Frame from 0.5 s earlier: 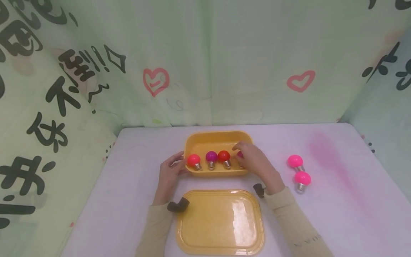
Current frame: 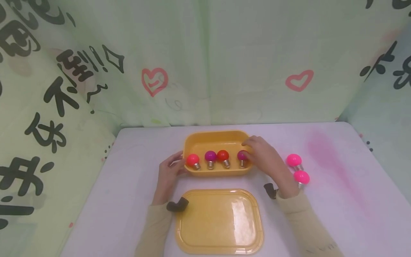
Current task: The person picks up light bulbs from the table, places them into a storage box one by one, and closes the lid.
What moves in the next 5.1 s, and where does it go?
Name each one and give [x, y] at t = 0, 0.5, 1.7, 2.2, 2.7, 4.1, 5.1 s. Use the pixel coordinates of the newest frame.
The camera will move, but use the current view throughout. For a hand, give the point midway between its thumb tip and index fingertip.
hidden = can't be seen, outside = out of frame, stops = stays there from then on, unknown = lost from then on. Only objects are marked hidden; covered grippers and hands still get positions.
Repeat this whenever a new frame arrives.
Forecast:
pink light bulb: [294, 161] [294, 161] [294, 161] [292, 159] [289, 155] [248, 146] [233, 149]
right hand: [247, 150] [261, 151] [291, 154] [293, 158] [290, 154] [249, 146] [235, 146]

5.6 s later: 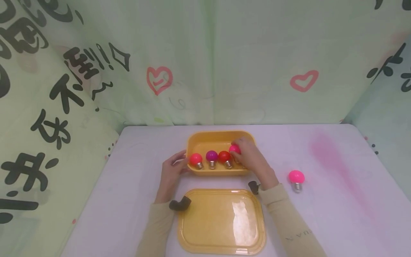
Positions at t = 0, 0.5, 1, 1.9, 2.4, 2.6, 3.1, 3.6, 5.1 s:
pink light bulb: [296, 180] [296, 180] [296, 180] [296, 180] [296, 180] [296, 180] [296, 180] [295, 177] [265, 150]
right hand: [237, 148] [236, 149] [243, 149] [265, 155] [279, 160] [284, 162] [293, 172] [296, 175] [265, 152]

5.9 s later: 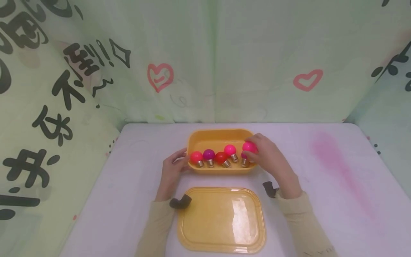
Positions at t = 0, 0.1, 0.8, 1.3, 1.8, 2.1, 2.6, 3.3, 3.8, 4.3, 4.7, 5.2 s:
pink light bulb: [250, 148] [248, 148] [240, 148] stops
left hand: [195, 152] [195, 151] [195, 152] [195, 152] [195, 151] [195, 152] [195, 152] [191, 159] [188, 168] [188, 178] [186, 184] [187, 192]
right hand: [250, 148] [248, 148] [240, 147] [239, 147] [238, 147] [238, 146] [240, 146] [246, 155] [253, 162] [263, 173] [261, 184] [259, 195]

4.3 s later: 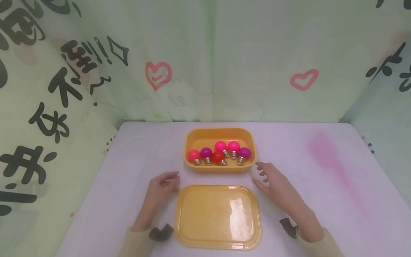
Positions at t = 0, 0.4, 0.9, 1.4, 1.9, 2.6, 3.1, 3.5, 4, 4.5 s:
yellow box lid: [218, 217] [218, 217] [218, 217] [219, 216] [219, 211] [219, 203] [221, 194] [221, 185] [222, 176] [223, 166]
left hand: [185, 176] [183, 182] [184, 190] [186, 194] [186, 192] [184, 185] [184, 176] [184, 169] [184, 163] [183, 156]
right hand: [259, 171] [258, 182] [256, 193] [257, 195] [258, 189] [260, 183] [262, 174] [265, 169] [268, 162] [273, 155]

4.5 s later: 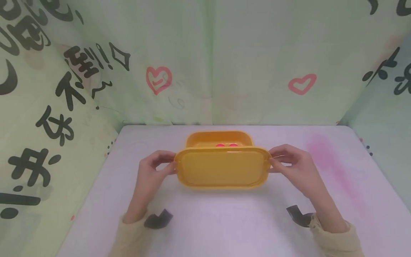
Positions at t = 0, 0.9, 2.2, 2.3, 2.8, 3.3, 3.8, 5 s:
yellow box lid: [222, 168] [223, 158] [224, 152] [224, 152] [222, 152] stops
left hand: [183, 158] [182, 154] [186, 157] [187, 157] [189, 158] [189, 156] [191, 152] [192, 150]
right hand: [271, 158] [272, 155] [268, 150] [268, 149] [266, 149] [262, 150] [260, 150] [259, 149]

